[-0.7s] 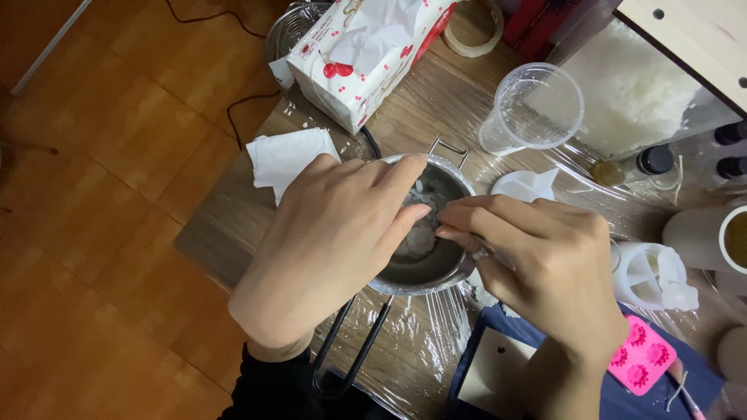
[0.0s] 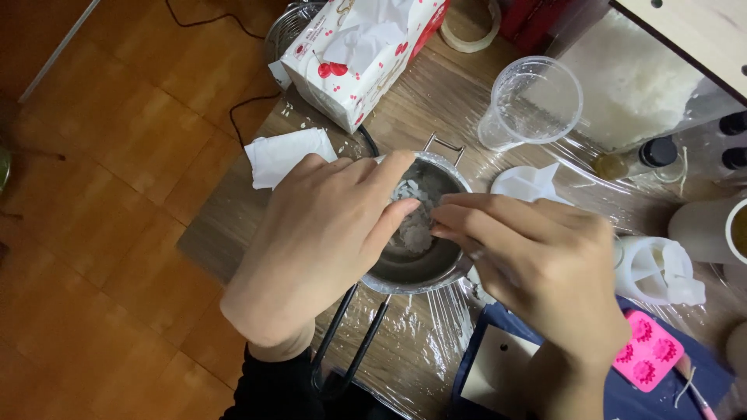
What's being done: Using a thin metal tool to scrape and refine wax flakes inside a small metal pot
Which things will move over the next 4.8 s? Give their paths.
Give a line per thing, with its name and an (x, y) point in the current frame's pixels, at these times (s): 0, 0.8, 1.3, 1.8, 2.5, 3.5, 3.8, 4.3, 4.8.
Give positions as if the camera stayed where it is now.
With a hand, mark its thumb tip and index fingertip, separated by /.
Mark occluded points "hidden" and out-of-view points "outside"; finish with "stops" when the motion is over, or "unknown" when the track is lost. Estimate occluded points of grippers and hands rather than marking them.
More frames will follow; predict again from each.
thin metal tool: (476, 250) (491, 245) (499, 241) (494, 240) (494, 239) (497, 232) (506, 232) (511, 238) (480, 227)
left hand: (413, 202)/(399, 185) (373, 171)/(361, 176) (358, 160)/(345, 185) (356, 161)/(348, 184) (351, 159)/(347, 189) (345, 156)/(342, 191) (348, 157)/(344, 191) (346, 160)/(343, 192) (349, 164)/(344, 191)
right hand: (447, 228)/(441, 218) (519, 245)/(457, 229) (530, 244)/(462, 228) (530, 250)/(466, 227) (531, 249)/(466, 229) (539, 248)/(471, 230) (528, 225)/(474, 223) (529, 226)/(481, 226) (520, 253)/(462, 220)

